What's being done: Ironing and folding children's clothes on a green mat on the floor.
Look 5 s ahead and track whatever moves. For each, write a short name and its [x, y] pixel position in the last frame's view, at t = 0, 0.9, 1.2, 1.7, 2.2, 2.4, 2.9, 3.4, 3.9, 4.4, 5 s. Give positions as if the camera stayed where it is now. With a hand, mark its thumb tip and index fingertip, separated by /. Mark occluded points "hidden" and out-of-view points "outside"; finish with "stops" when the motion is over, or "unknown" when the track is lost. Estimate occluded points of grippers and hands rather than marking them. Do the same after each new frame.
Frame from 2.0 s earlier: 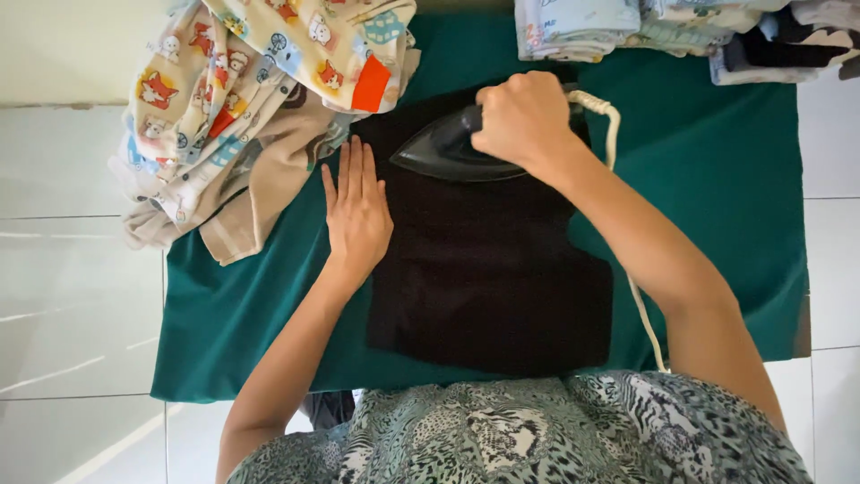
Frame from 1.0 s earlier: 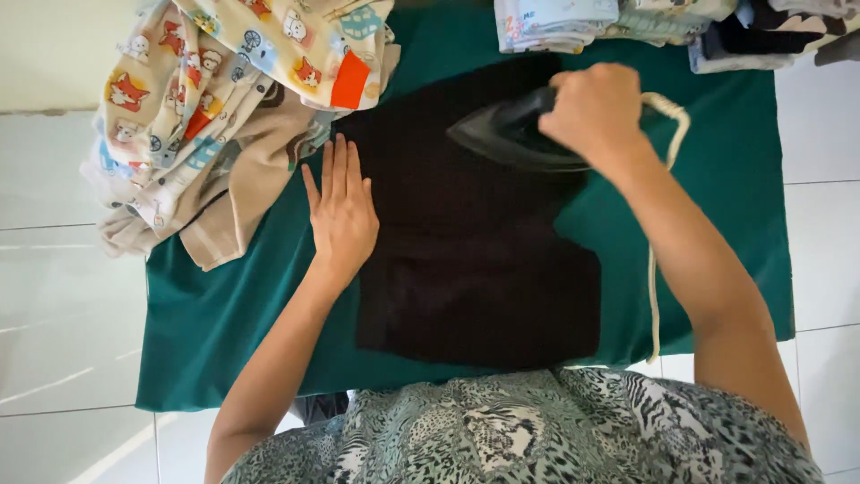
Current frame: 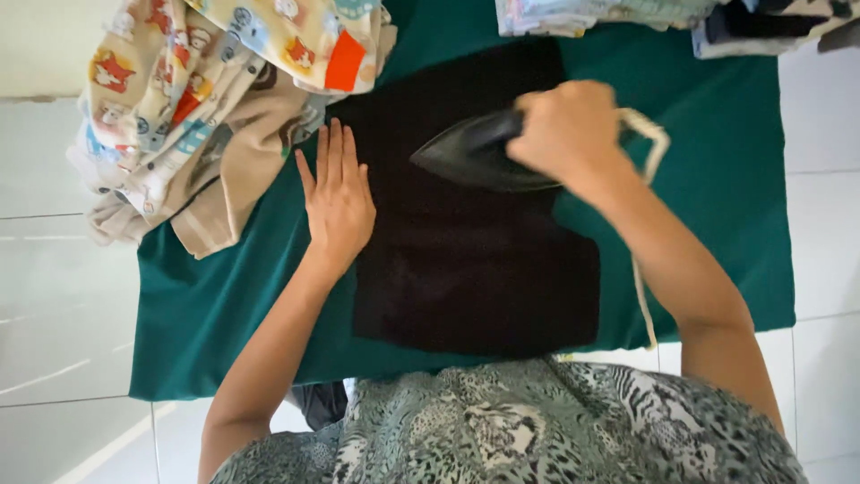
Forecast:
black electric iron: [500, 152] [448, 128] [537, 85] [490, 163] [600, 93] [715, 66] [746, 65] [784, 85] stops
black children's shorts: [465, 210] [465, 210] [465, 210] [465, 210] [465, 210] [465, 210] [465, 210] [477, 203] [475, 209] [503, 194] [484, 198]
left hand: [362, 167]/[343, 126] [363, 171]/[345, 130] [362, 171]/[344, 130] [361, 168]/[343, 127] [362, 167]/[344, 126] [361, 169]/[344, 127] [356, 166]/[335, 128] [382, 223]/[358, 230] [402, 238]/[351, 196] [388, 168]/[378, 113] [354, 258]/[352, 243]
right hand: [521, 132]/[525, 119] [462, 106]/[471, 95] [549, 61]/[563, 54] [496, 150]/[503, 141] [642, 73]/[645, 54] [736, 58]/[739, 47] [763, 85]/[758, 111] [579, 194]/[590, 198] [544, 192]/[555, 187] [598, 168]/[610, 123] [552, 268]/[538, 260]

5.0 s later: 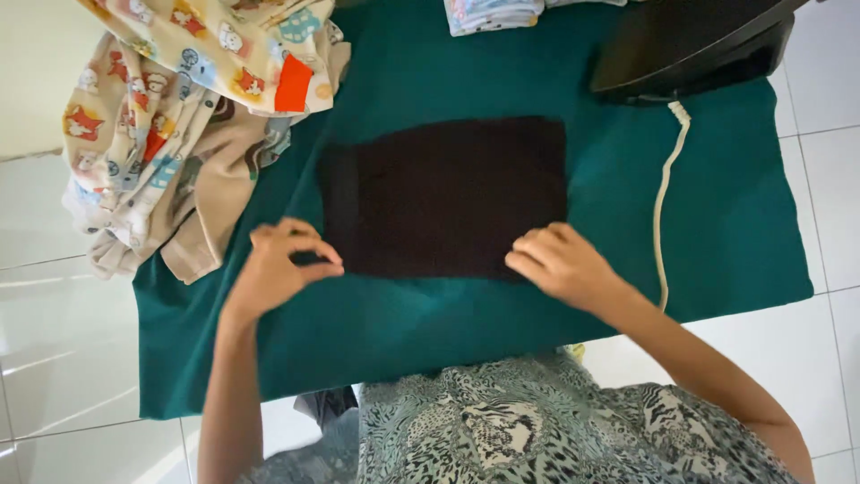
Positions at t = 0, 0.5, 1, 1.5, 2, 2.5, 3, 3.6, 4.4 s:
left hand: [335, 271]/[331, 256] [346, 164]/[339, 139] [348, 296]/[361, 290] [340, 191]/[307, 167] [331, 203]/[296, 186] [501, 290]/[504, 269] [489, 295]/[504, 281] [418, 207]/[424, 189] [344, 183]/[325, 172]
right hand: [531, 261]/[516, 254] [541, 152]/[563, 123] [560, 185]/[576, 173] [538, 136]/[536, 138] [553, 143]/[562, 118] [552, 230]/[554, 226] [567, 241]/[568, 231] [521, 158]/[515, 123] [540, 139]/[550, 111]

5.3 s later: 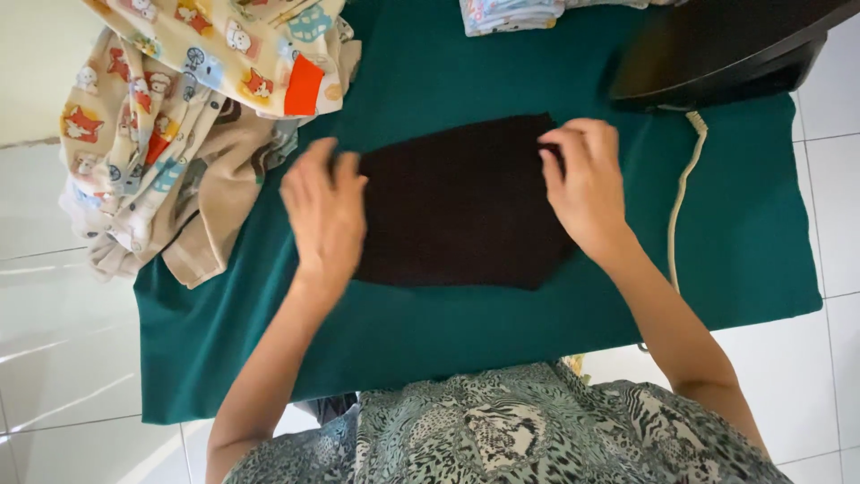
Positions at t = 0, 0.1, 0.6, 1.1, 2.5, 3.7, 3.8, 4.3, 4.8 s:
black electric iron: [719, 51] [719, 51] [719, 51] [719, 51] [527, 150] [470, 221] [460, 237] [496, 241] [490, 167]
left hand: [368, 182]/[353, 155] [404, 205]/[394, 169] [441, 272]/[407, 176] [422, 254]/[391, 181] [363, 201]/[347, 162] stops
right hand: [544, 154]/[547, 139] [525, 159]/[517, 147] [459, 195]/[465, 143] [642, 139]/[693, 113] [545, 130]/[559, 125] [492, 200]/[503, 197] [475, 220]/[488, 217] [507, 228]/[521, 226] [505, 144]/[519, 141]

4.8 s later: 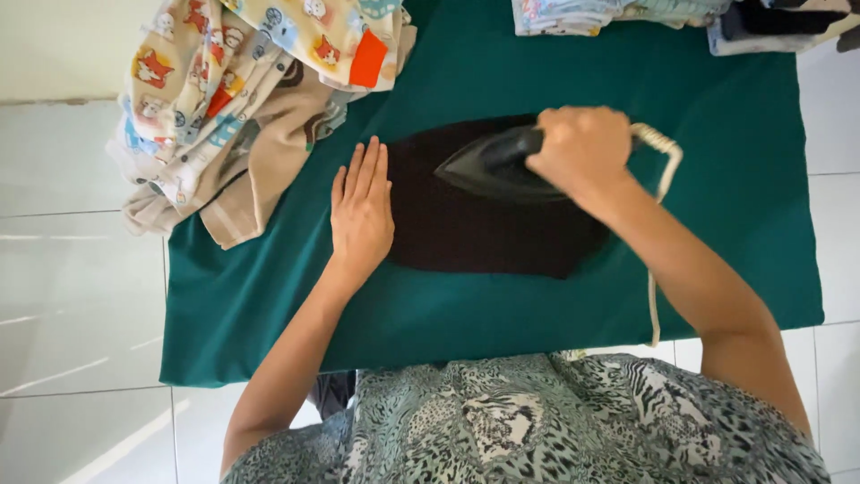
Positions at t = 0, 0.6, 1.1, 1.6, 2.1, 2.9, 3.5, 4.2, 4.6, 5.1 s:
black electric iron: [519, 164] [721, 69] [737, 76] [766, 85] stops
black children's shorts: [490, 206] [490, 206] [494, 192] [496, 193] [534, 189] [530, 196] [531, 189] [571, 209] [559, 208] [490, 219]
left hand: [386, 185]/[381, 147] [382, 182]/[376, 142] [393, 167]/[367, 144] [410, 230]/[362, 156] [465, 246]/[436, 154] [458, 298]/[480, 267] [447, 226]/[470, 207] [608, 163]/[610, 102] [602, 151]/[575, 118] [453, 202]/[423, 191]
right hand: [536, 143]/[551, 140] [771, 72]/[780, 84] [781, 98]/[775, 99] [676, 235]/[707, 177] [497, 154]/[477, 126] [431, 130]/[440, 111] [471, 191]/[504, 143] [571, 245]/[610, 193] [567, 251]/[596, 227] [526, 220]/[546, 184]

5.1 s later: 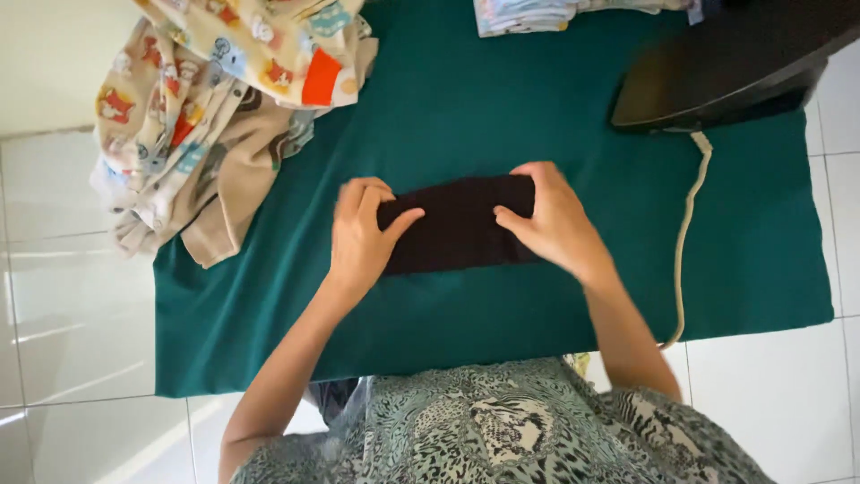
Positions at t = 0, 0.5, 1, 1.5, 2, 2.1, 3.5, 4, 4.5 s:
black children's shorts: [457, 225] [462, 228] [453, 229] [455, 235] [459, 225] [458, 231] outside outside outside
left hand: [418, 210]/[388, 202] [413, 186]/[386, 189] [410, 188]/[374, 193] [459, 239]/[446, 191] [446, 227]/[407, 184] [446, 237]/[403, 197] outside outside outside
right hand: [498, 222]/[515, 185] [513, 189]/[547, 184] [495, 184]/[522, 185] [463, 224]/[466, 184] [472, 227]/[501, 179] [478, 237]/[503, 180] unknown

